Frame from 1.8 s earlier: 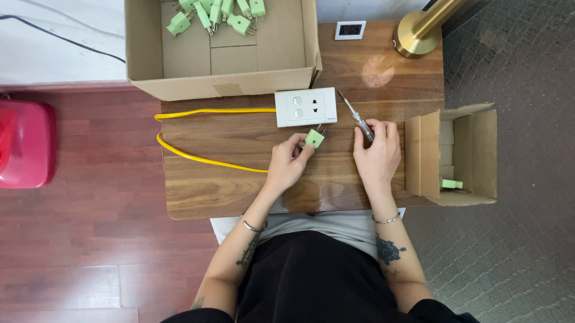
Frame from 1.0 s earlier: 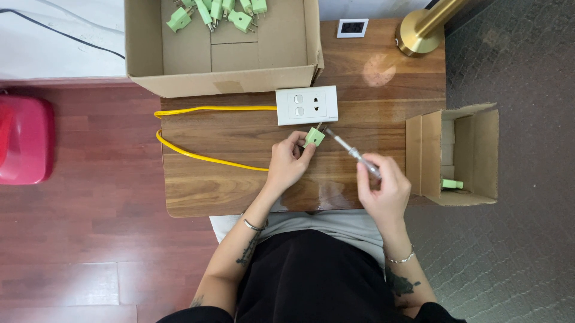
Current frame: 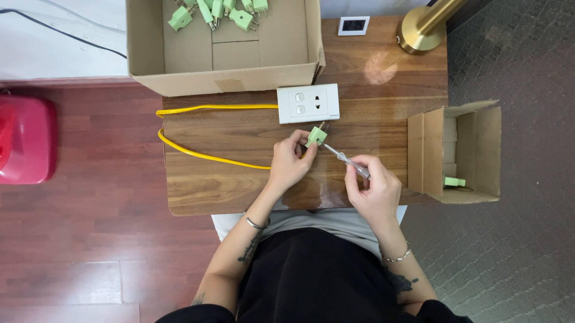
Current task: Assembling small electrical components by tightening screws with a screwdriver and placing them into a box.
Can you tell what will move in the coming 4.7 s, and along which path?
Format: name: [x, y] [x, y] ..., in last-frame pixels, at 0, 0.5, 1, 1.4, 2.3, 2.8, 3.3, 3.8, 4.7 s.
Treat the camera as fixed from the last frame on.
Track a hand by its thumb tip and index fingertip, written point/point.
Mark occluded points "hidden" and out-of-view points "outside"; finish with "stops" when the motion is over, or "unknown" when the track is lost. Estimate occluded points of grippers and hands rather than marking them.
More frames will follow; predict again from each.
right hand: [351, 166]/[353, 162] [351, 165]/[353, 162] [350, 164]/[354, 155] [347, 159]/[351, 154] [348, 161]/[350, 154] [343, 161]/[346, 153] [345, 160]/[341, 152] [348, 161]/[349, 146] [347, 160]/[350, 160]

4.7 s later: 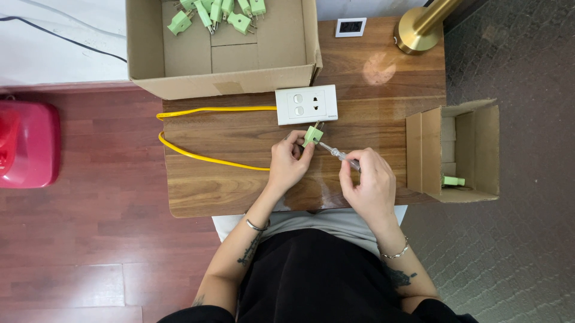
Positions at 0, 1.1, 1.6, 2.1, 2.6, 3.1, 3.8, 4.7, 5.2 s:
right hand: [345, 160]/[348, 159] [343, 157]/[348, 159] [348, 159]/[350, 153] [344, 156]/[350, 158] [347, 159]/[349, 154] [342, 155]/[349, 158] [343, 163]/[345, 157] [338, 160]/[344, 158] [338, 151]/[349, 160]

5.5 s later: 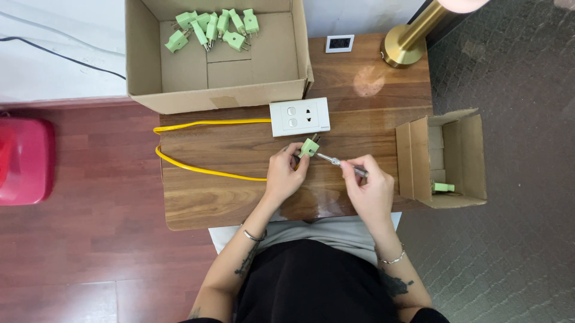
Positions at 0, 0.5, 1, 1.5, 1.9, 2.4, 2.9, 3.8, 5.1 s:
clear-handled tester screwdriver: [341, 164] [357, 124] stops
green plug with yellow cable: [310, 147] [310, 146] [310, 146] [312, 147] [316, 157] [319, 134] [322, 109] [313, 110] [310, 111]
left hand: [306, 157]/[307, 147] [307, 155]/[306, 148] [307, 155]/[306, 148] [307, 156]/[307, 149] [312, 166]/[308, 163] [311, 170]/[316, 167] [297, 128]/[283, 109] [299, 130]/[284, 110] [302, 128]/[289, 113]
right hand: [342, 163]/[346, 166] [358, 136]/[365, 140] [354, 139]/[364, 141] [353, 140]/[358, 140] [313, 165]/[308, 159] [314, 133]/[315, 129] [313, 113]/[319, 104] [305, 117]/[313, 104] [304, 118]/[311, 105]

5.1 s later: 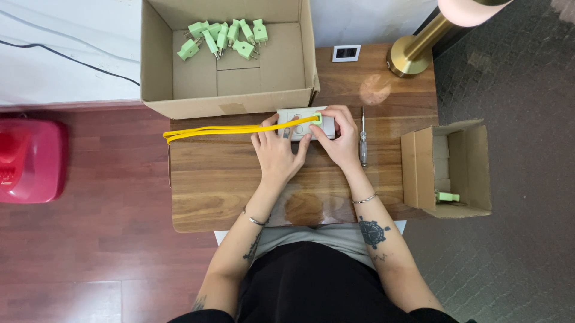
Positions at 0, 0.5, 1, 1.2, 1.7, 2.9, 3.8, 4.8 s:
left hand: [309, 136]/[296, 120] [309, 134]/[295, 123] [308, 133]/[294, 122] [301, 132]/[295, 120] [297, 126]/[288, 116] [292, 126]/[289, 120] [301, 129]/[291, 118] [312, 137]/[294, 111]

